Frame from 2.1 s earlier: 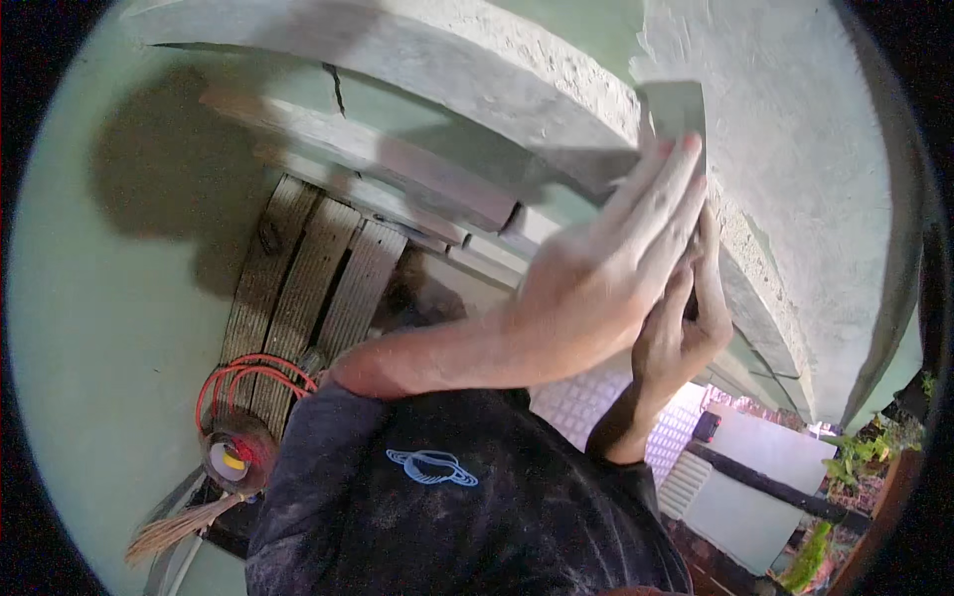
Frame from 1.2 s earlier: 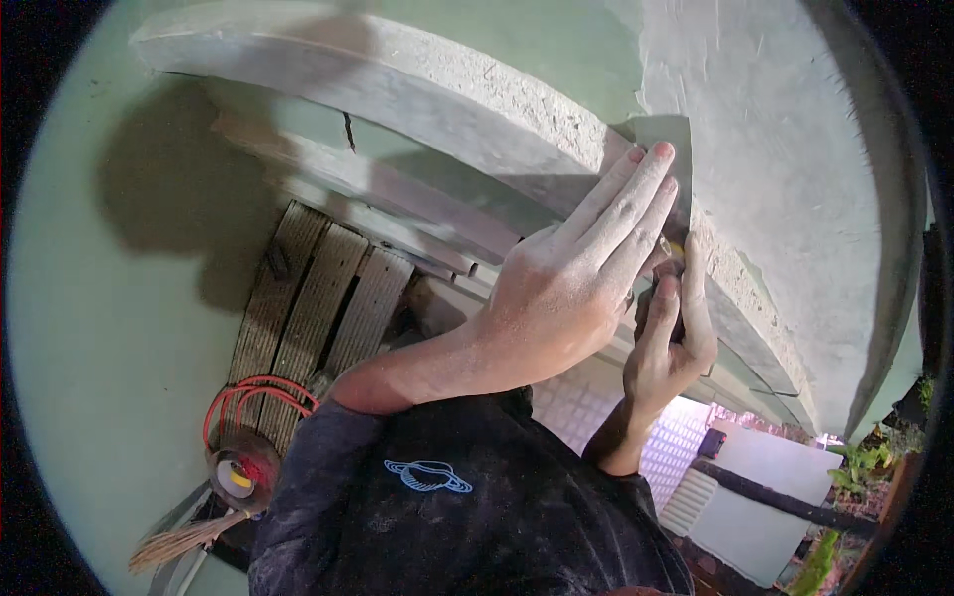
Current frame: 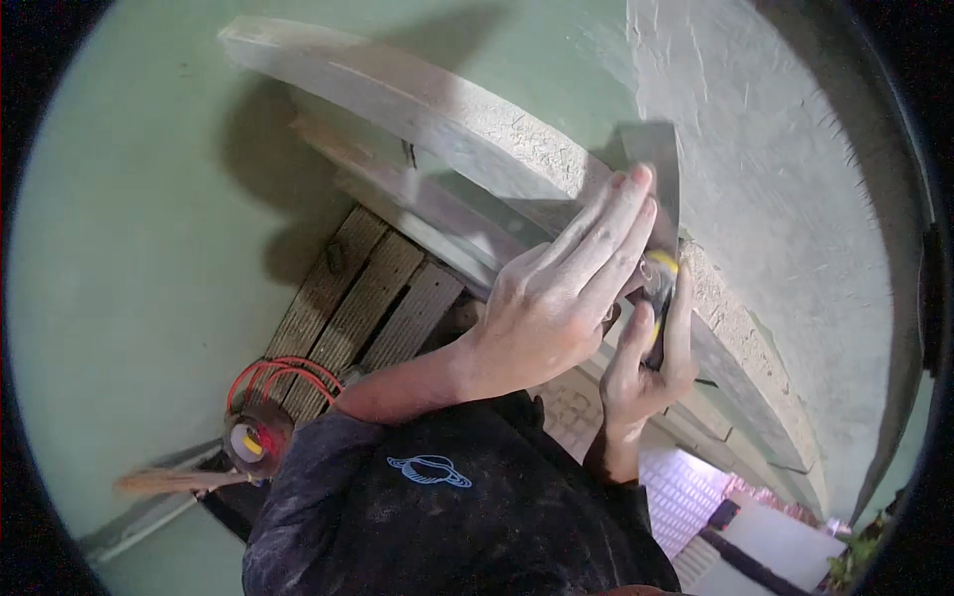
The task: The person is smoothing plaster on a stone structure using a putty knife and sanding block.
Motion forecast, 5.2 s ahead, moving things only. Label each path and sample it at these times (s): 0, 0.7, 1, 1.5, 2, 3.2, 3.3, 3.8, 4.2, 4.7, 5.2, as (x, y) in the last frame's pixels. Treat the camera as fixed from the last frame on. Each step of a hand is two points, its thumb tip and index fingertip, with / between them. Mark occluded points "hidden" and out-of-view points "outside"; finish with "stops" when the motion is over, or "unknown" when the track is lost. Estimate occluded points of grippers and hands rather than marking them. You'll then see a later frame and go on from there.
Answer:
putty knife with black and yellow handle: (663, 246) (676, 244) (681, 278) (669, 279) (669, 249) (673, 237) (669, 253) (664, 249) (660, 247) (638, 248) (631, 251)
left hand: (615, 281)/(649, 211) (616, 278)/(643, 199) (616, 308)/(650, 238) (613, 307)/(650, 230) (620, 279)/(650, 197) (609, 269)/(651, 195) (606, 274)/(648, 200) (612, 268)/(655, 189) (610, 259)/(658, 171) (578, 267)/(639, 199) (574, 259)/(633, 199)
right hand: (630, 307)/(673, 265) (641, 304)/(685, 272) (638, 341)/(678, 312) (631, 331)/(678, 301) (628, 305)/(672, 271) (631, 303)/(677, 268) (629, 310)/(675, 277) (622, 309)/(668, 276) (620, 303)/(667, 265) (607, 297)/(654, 265) (593, 306)/(635, 280)

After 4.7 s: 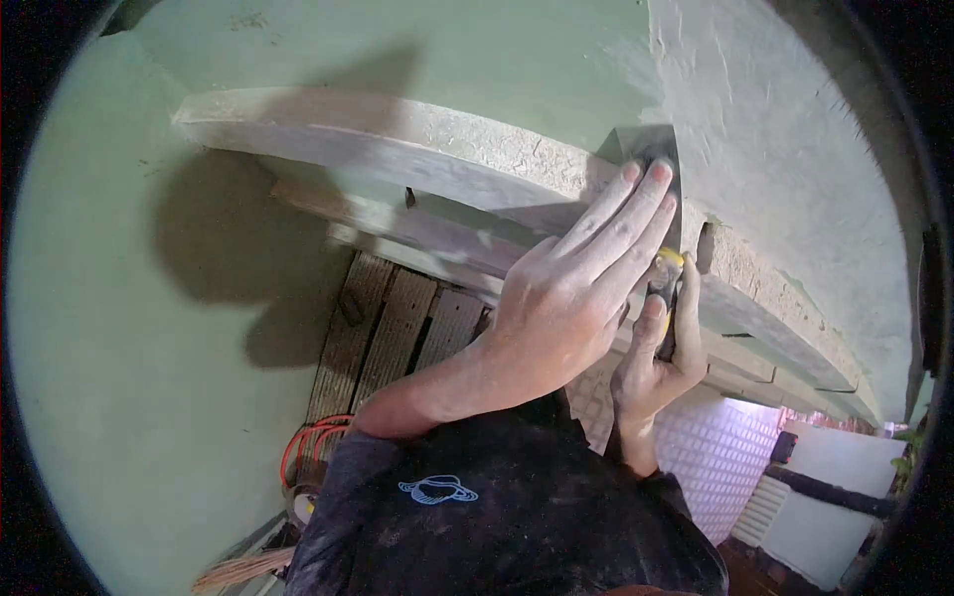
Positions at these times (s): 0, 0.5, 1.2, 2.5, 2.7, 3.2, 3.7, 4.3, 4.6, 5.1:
putty knife with black and yellow handle: (672, 243) (664, 246) (650, 254) (645, 234) (636, 238) (652, 224) (634, 249) (651, 248) (657, 233) (649, 245)
left hand: (622, 276)/(669, 200) (617, 269)/(664, 201) (606, 273)/(656, 207) (603, 243)/(651, 174) (594, 252)/(641, 188) (603, 238)/(648, 173) (588, 264)/(637, 203) (607, 262)/(663, 203) (614, 253)/(673, 186) (613, 258)/(667, 187)
right hand: (651, 295)/(686, 252) (638, 304)/(669, 268) (619, 304)/(657, 270) (616, 282)/(651, 242) (608, 287)/(641, 248) (619, 279)/(652, 240) (615, 297)/(645, 261) (622, 302)/(650, 264) (626, 283)/(658, 246) (620, 286)/(653, 250)

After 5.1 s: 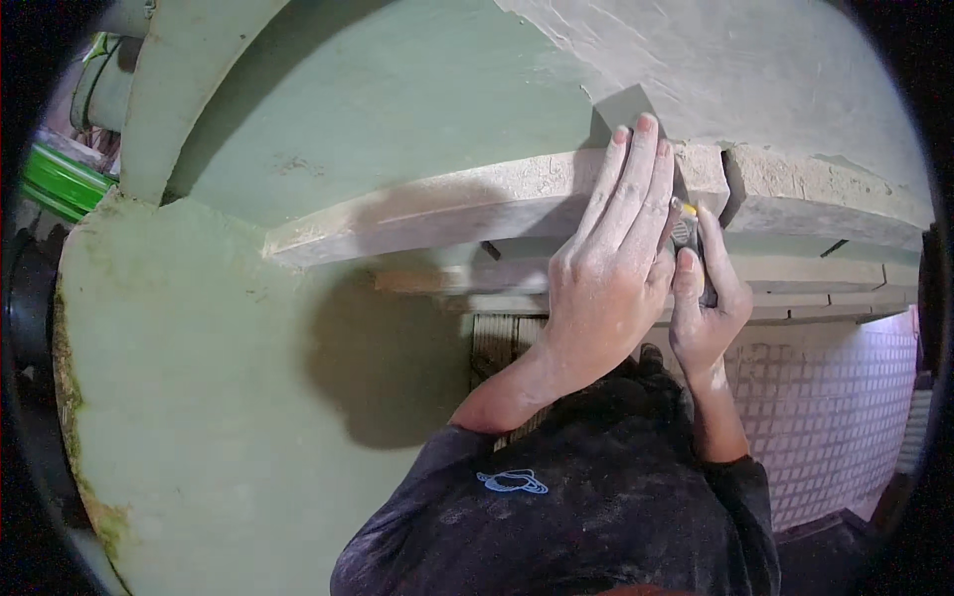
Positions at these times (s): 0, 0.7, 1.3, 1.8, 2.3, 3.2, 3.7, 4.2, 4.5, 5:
putty knife with black and yellow handle: (683, 200) (674, 177) (671, 187) (682, 196) (675, 180) (678, 167) (674, 171) (672, 194) (661, 178) (664, 162)
left hand: (655, 227)/(659, 142) (649, 214)/(650, 138) (647, 209)/(651, 142) (657, 228)/(658, 152) (639, 226)/(641, 148) (636, 212)/(634, 139) (638, 204)/(635, 132) (642, 215)/(640, 145) (637, 211)/(629, 139) (632, 185)/(626, 115)
right hand: (681, 249)/(694, 202) (676, 233)/(688, 186) (676, 243)/(688, 195) (689, 252)/(700, 206) (686, 248)/(703, 200) (689, 230)/(699, 186) (682, 233)/(693, 186) (674, 245)/(684, 200) (665, 234)/(675, 187) (672, 227)/(682, 177)

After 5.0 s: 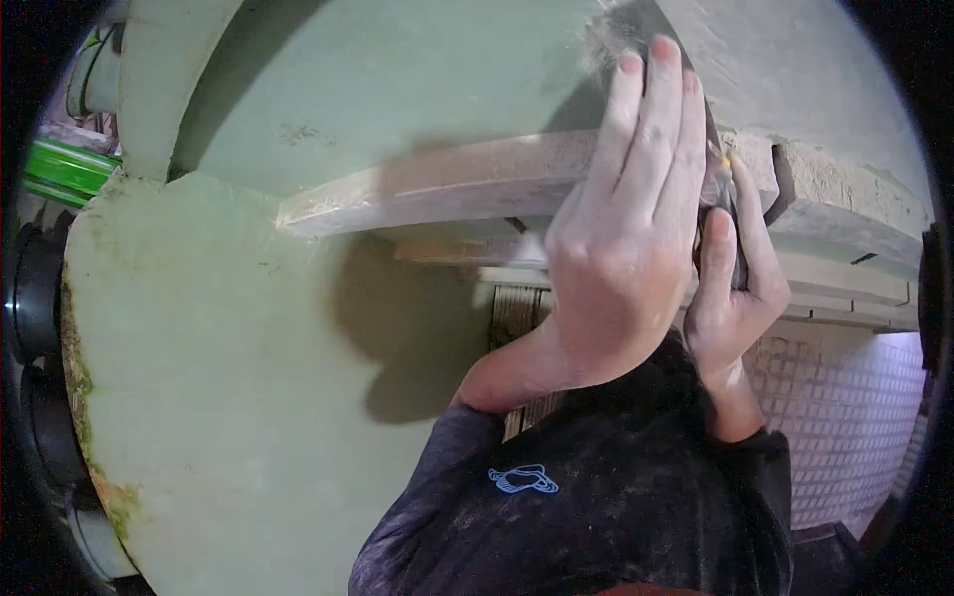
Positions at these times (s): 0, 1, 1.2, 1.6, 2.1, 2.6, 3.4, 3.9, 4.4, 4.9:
putty knife with black and yellow handle: (715, 149) (699, 155) (715, 167) (669, 257) (707, 308) (734, 313) (749, 294) (745, 291) (755, 295) (745, 294)
folded reddish-brown sandpaper: hidden hidden hidden (569, 296) (604, 346) (667, 393) (610, 79) (625, 41) (586, 47) (521, 34)
left hand: (680, 171)/(679, 94) (661, 169)/(664, 91) (668, 179)/(678, 100) (561, 277)/(502, 220) (583, 331)/(544, 299) (630, 386)/(584, 366) (571, 18)/(487, 69) (669, 40)/(582, 27) outside/(513, 4) (472, 3)/(448, 15)
right hand: (716, 220)/(730, 167) (700, 223)/(711, 170) (713, 224)/(723, 170) (691, 306)/(692, 247) (739, 325)/(715, 303) (760, 314)/(744, 315) (774, 298)/(761, 297) stops

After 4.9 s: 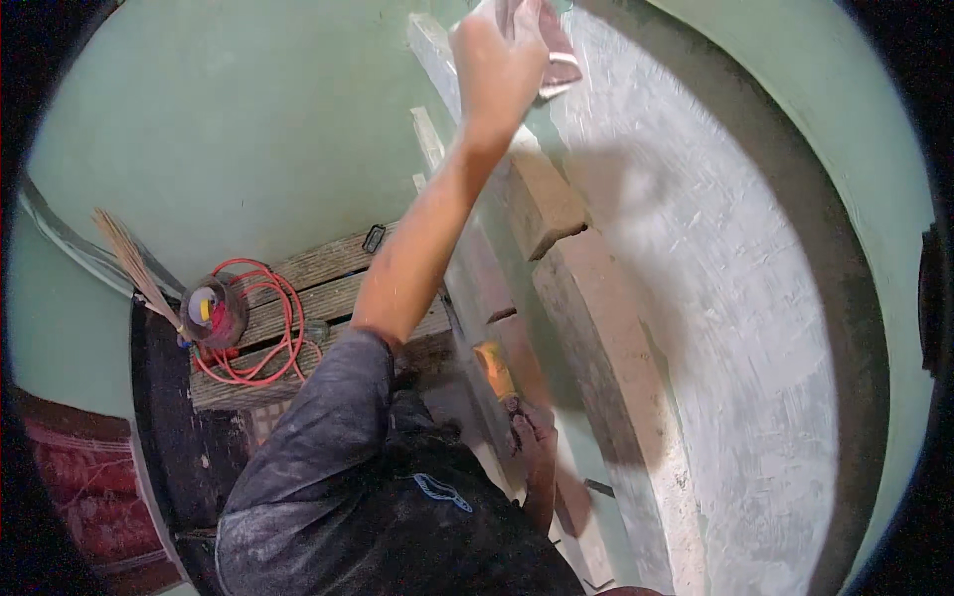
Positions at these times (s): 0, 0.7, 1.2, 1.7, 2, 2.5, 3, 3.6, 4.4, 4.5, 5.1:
putty knife with black and yellow handle: (505, 392) (590, 344) (607, 188) (574, 172) (588, 175) (587, 171) (583, 162) (590, 174) (567, 179) (581, 160) (587, 120)
folded reddish-brown sandpaper: (552, 52) (482, 139) (342, 282) (358, 239) (417, 213) (495, 164) (498, 177) (498, 184) (487, 182) (497, 170) (510, 127)
left hand: (545, 22)/(544, 23) (465, 108)/(466, 106) (344, 264)/(340, 273) (362, 228)/(360, 226) (419, 231)/(430, 201) (493, 169)/(571, 120) (500, 184)/(580, 121) (496, 190)/(580, 141) (485, 177)/(560, 138) (495, 170)/(571, 124) (503, 128)/(586, 82)
right hand: (514, 418)/(509, 409) (559, 396)/(572, 360) (585, 237)/(632, 201) (541, 214)/(593, 184) (552, 209)/(606, 194) (539, 208)/(594, 181) (540, 207)/(592, 165) (546, 229)/(599, 192) (535, 218)/(581, 186) (546, 207)/(592, 183) (552, 158)/(609, 145)

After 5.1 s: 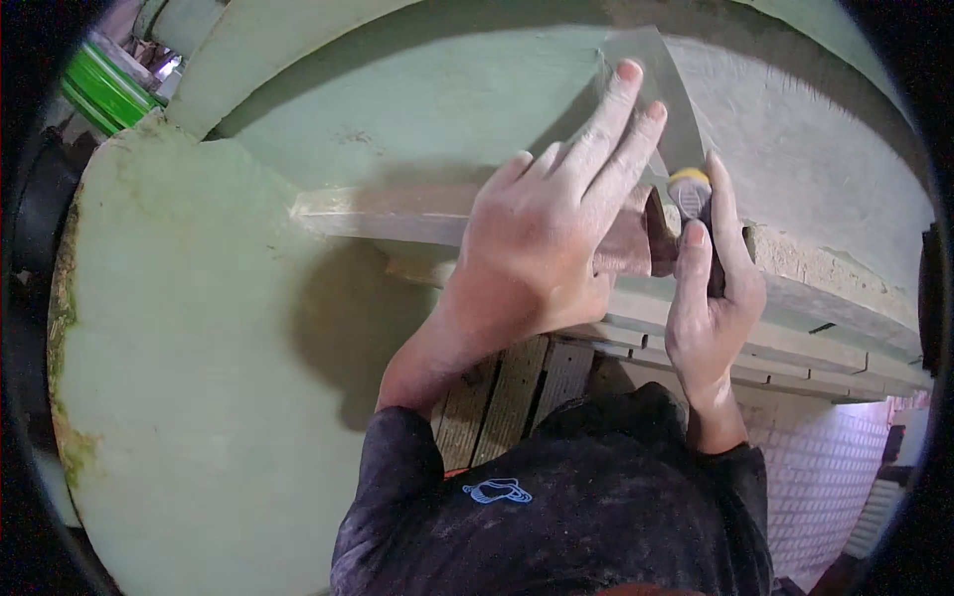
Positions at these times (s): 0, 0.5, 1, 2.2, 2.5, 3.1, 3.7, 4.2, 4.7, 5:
putty knife with black and yellow handle: (684, 158) (686, 175) (670, 150) (694, 163) (676, 139) (669, 144) (664, 173) (660, 150) (643, 165) (629, 144)
folded reddish-brown sandpaper: (632, 241) (627, 248) (609, 222) (633, 224) (630, 212) (623, 216) (615, 233) (610, 205) (594, 215) (594, 225)
left hand: (600, 240)/(649, 118) (614, 249)/(648, 112) (595, 221)/(632, 91) (628, 228)/(645, 105) (630, 230)/(642, 103) (623, 210)/(627, 90) (619, 218)/(621, 104) (614, 205)/(620, 90) (607, 198)/(608, 97) (596, 204)/(593, 104)
right hand: (695, 227)/(719, 163) (691, 238)/(703, 177) (682, 218)/(698, 154) (703, 238)/(710, 167) (694, 231)/(702, 163) (683, 213)/(696, 143) (675, 233)/(685, 168) (666, 225)/(684, 157) (650, 232)/(665, 171) (640, 219)/(654, 161)

